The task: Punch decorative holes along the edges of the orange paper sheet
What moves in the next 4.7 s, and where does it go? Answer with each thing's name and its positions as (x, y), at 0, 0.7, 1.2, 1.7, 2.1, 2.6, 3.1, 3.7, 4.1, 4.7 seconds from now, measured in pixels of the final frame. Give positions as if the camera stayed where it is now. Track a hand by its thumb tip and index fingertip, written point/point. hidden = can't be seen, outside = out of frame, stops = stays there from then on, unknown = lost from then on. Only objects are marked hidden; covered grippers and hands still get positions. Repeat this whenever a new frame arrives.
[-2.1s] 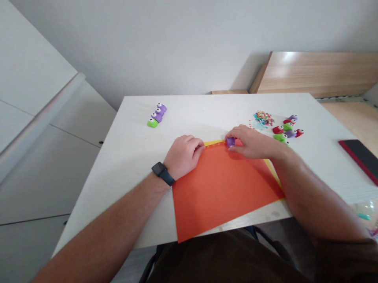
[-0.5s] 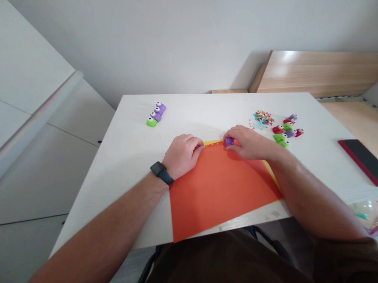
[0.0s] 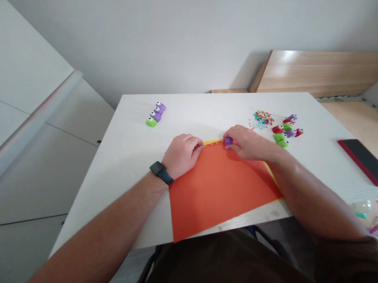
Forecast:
purple craft hole punch: (228, 141) (229, 140) (234, 138) (234, 139) (234, 139) (233, 139) (233, 140) (232, 139) (237, 137) (238, 138)
right hand: (229, 146)/(226, 143) (229, 147)/(226, 141) (234, 146)/(230, 140) (234, 147)/(230, 142) (234, 146)/(231, 142) (234, 146)/(230, 142) (235, 144)/(230, 143) (234, 146)/(230, 143) (237, 144)/(233, 141) (240, 144)/(235, 142)

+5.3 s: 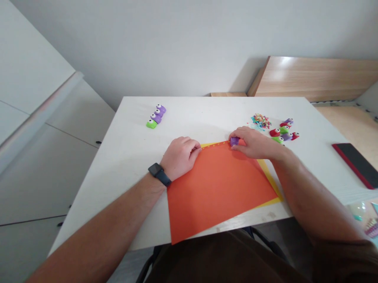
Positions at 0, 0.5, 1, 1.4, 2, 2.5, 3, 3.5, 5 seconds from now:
purple craft hole punch: (234, 141) (236, 141) (238, 143) (239, 144) (240, 143) (237, 133) (238, 132) (236, 133) (231, 139)
orange paper sheet: (216, 185) (215, 186) (216, 188) (218, 191) (219, 192) (218, 197) stops
left hand: (199, 149)/(200, 151) (199, 149)/(199, 152) (201, 151)/(201, 153) (202, 153)/(202, 156) (203, 154)/(202, 157) (204, 157)/(203, 159) stops
right hand: (234, 148)/(231, 144) (235, 148)/(233, 144) (238, 150)/(235, 145) (240, 151)/(237, 147) (241, 150)/(238, 146) (238, 137)/(233, 134) (242, 128)/(232, 129) (240, 128)/(230, 135) (232, 138)/(228, 138)

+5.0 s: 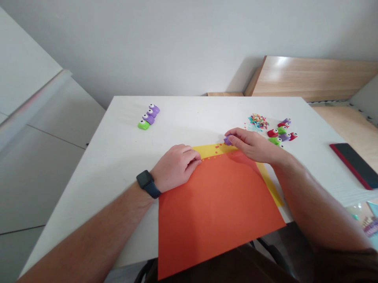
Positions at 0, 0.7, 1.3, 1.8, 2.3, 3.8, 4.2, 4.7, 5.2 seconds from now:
purple craft hole punch: (228, 141) (227, 140) (230, 140) (233, 140) (233, 140) (258, 120) (263, 117) (236, 130) (231, 135)
right hand: (229, 140)/(225, 140) (229, 140)/(224, 139) (232, 135)/(224, 139) (231, 149)/(226, 141) (231, 148)/(227, 142) (249, 115)/(251, 118) (256, 111)/(256, 114) (238, 125)/(232, 126) (230, 141)/(225, 131)

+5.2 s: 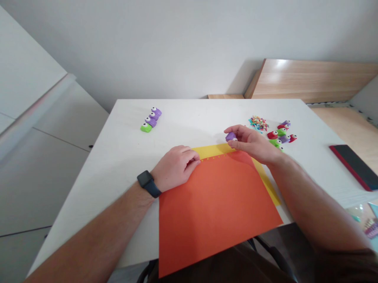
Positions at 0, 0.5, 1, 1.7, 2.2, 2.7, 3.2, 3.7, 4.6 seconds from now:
purple craft hole punch: (231, 138) (235, 145) (236, 146) (235, 146) (235, 148) stops
orange paper sheet: (213, 205) (211, 200) stops
right hand: (230, 144)/(225, 134) (234, 153)/(227, 143) (234, 154)/(227, 144) (234, 153)/(227, 143) (233, 156)/(226, 146) (233, 159)/(225, 148) (233, 158)/(228, 150) (234, 158)/(231, 153) (234, 157)/(233, 154)

